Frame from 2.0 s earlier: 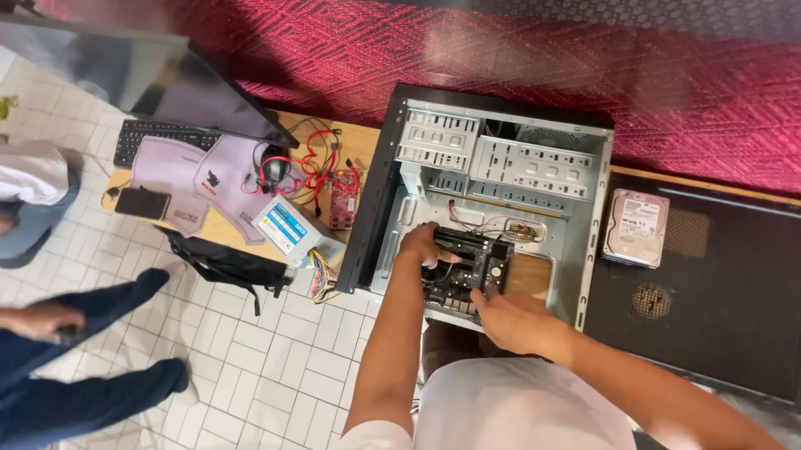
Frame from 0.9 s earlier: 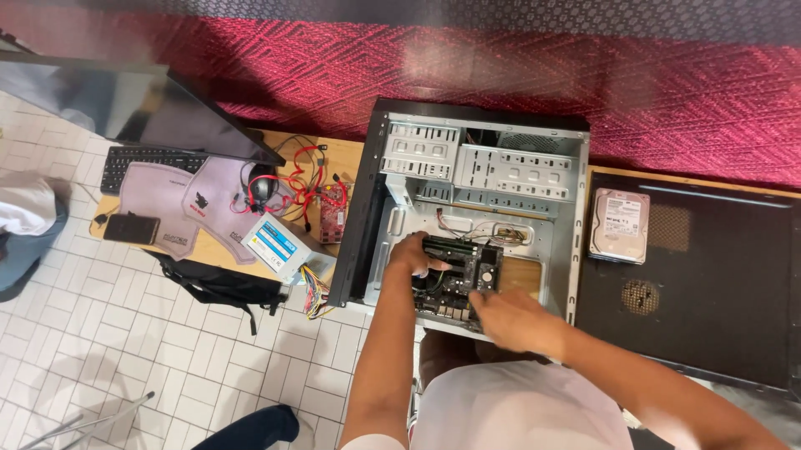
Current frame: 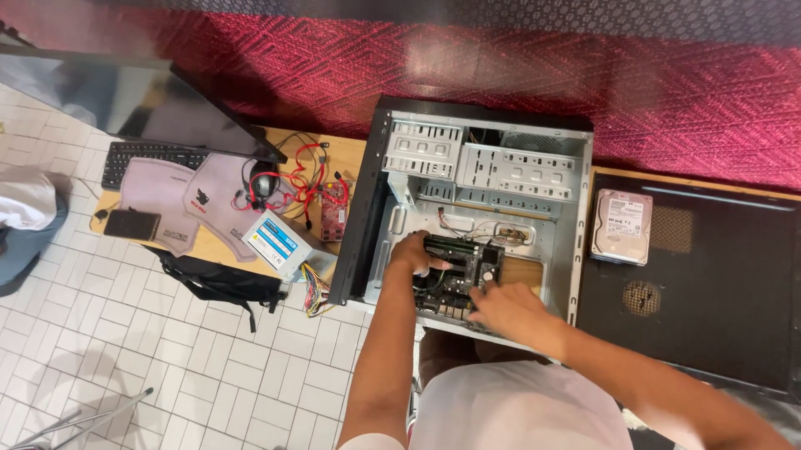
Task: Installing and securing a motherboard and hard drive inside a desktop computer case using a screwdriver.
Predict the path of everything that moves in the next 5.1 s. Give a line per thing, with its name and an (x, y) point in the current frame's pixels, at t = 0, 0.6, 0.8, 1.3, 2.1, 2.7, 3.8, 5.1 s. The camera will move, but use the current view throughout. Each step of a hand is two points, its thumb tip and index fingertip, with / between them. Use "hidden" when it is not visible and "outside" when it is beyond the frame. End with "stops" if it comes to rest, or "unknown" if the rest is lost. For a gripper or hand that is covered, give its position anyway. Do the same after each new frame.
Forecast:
right hand: (473, 317)/(477, 294) (480, 300)/(487, 283) (488, 324)/(478, 300) (483, 319)/(479, 301) (493, 328)/(480, 307) (488, 331)/(479, 305) (485, 329)/(478, 306) (486, 326)/(490, 330)

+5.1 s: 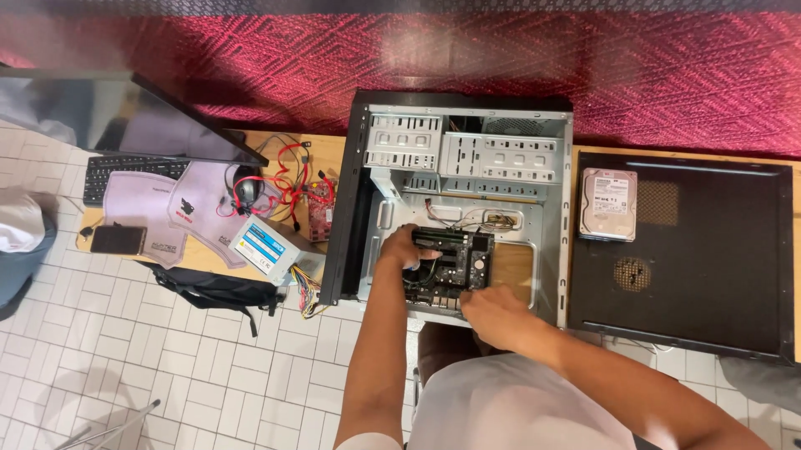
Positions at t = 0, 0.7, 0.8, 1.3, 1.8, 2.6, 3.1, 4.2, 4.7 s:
right hand: (480, 314)/(483, 319) (465, 313)/(482, 322) (462, 308)/(486, 317) (475, 317)/(490, 320) (487, 316)/(496, 304) (490, 319)/(477, 302) (483, 318)/(483, 318) (490, 314)/(481, 294) (472, 316)/(482, 322)

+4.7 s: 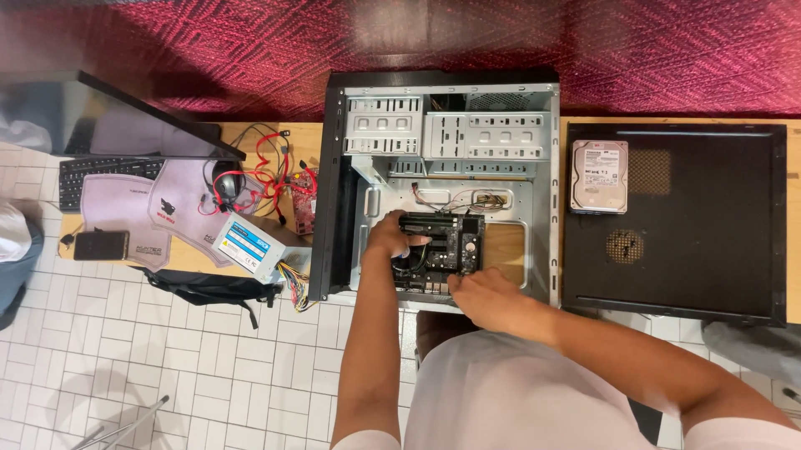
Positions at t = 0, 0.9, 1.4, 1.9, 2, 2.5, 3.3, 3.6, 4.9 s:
left hand: (428, 242)/(403, 216) (429, 245)/(404, 219) (429, 245)/(404, 218) (430, 245)/(404, 218) (430, 245)/(405, 218) (429, 245)/(404, 218) (430, 244)/(404, 218) (429, 246)/(405, 218) (403, 195)/(390, 207)
right hand: (465, 299)/(474, 304) (463, 302)/(478, 310) (466, 303)/(475, 305) (460, 303)/(467, 298) (460, 303)/(470, 302) (456, 303)/(468, 302) (454, 303)/(472, 309) (449, 300)/(469, 309) (697, 211)/(692, 199)

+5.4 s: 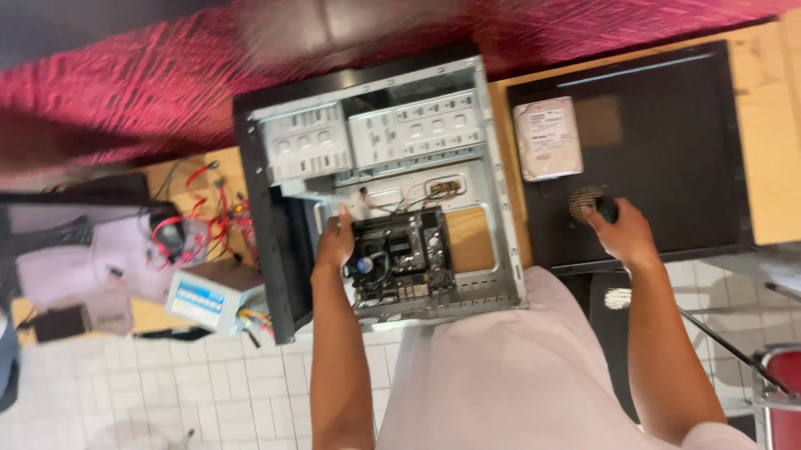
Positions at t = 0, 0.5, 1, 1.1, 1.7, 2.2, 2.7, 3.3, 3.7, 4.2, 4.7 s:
green and black screwdriver: (603, 209) (554, 236) (562, 239) (562, 240) (554, 235) (551, 236) (549, 236) (549, 238) (558, 237) hidden hidden
left hand: (343, 208)/(340, 218) (310, 208)/(330, 208) (322, 203)/(337, 218) (324, 203)/(337, 219) (344, 201)/(340, 224) (346, 201)/(334, 220) (343, 202)/(335, 220) (335, 199)/(336, 223) (327, 205)/(330, 228) (331, 205)/(334, 224) (339, 217)/(328, 222)
right hand: (587, 210)/(602, 211) (540, 240)/(567, 234) (547, 251)/(572, 253) (549, 252)/(571, 251) (541, 247)/(566, 248) (538, 245)/(563, 247) (536, 246)/(562, 255) (535, 249)/(559, 250) (544, 247)/(564, 249) (558, 263)/(567, 261) (563, 255)/(567, 254)

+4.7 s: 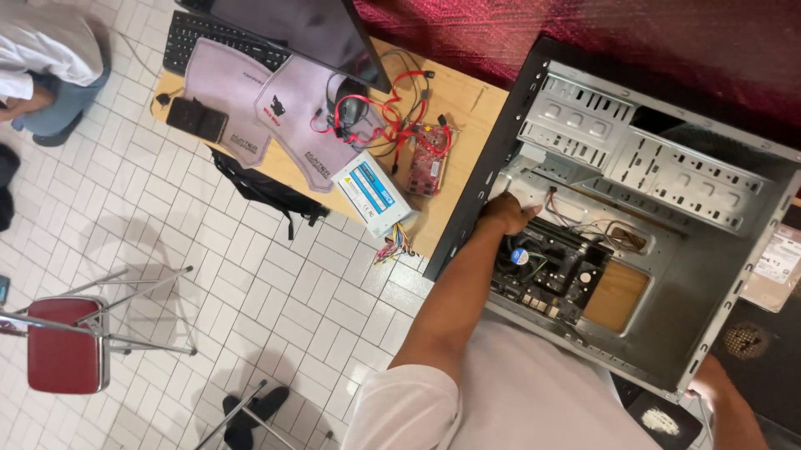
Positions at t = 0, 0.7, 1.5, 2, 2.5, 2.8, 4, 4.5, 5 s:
left hand: (541, 204)/(507, 198) (539, 197)/(511, 204) (561, 190)/(521, 224) (559, 186)/(524, 220) (551, 171)/(524, 198) (554, 182)/(514, 205) (544, 184)/(503, 197) (546, 183)/(507, 201) (540, 192)/(504, 191)
right hand: (671, 360)/(670, 361) (667, 359)/(663, 361) (661, 356)/(674, 363) (661, 359)/(672, 366) (665, 367)/(671, 366) (662, 359)/(662, 364) (653, 354)/(659, 372) (651, 350)/(657, 371) (660, 364)/(663, 368)

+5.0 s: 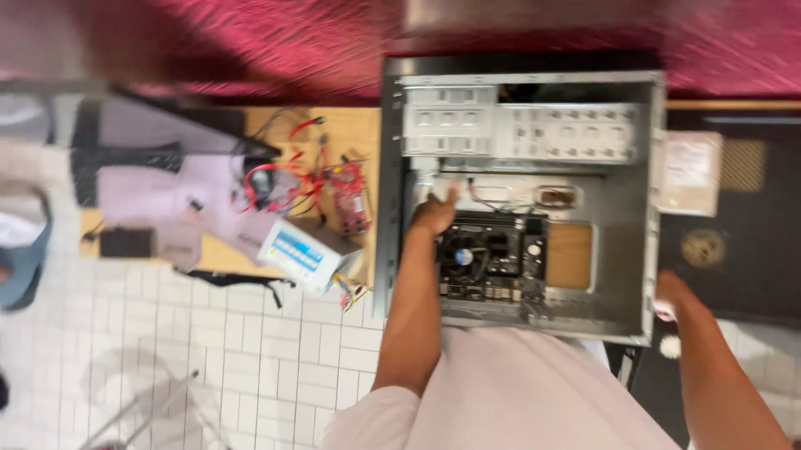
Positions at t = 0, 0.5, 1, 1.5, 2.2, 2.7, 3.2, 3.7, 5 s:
left hand: (457, 187)/(430, 195) (477, 195)/(453, 190) (480, 190)/(459, 205) (458, 165)/(462, 178) (448, 165)/(462, 188) (442, 163)/(463, 183) (463, 172)/(459, 185) (442, 176)/(409, 169) (508, 202)/(501, 189)
right hand: (645, 294)/(649, 298) (640, 289)/(640, 292) (642, 289)/(643, 294) (632, 294)/(641, 296) (621, 277)/(634, 300) (624, 279)/(638, 300) (626, 288)/(637, 299) (625, 287)/(636, 298) (645, 246)/(660, 244)

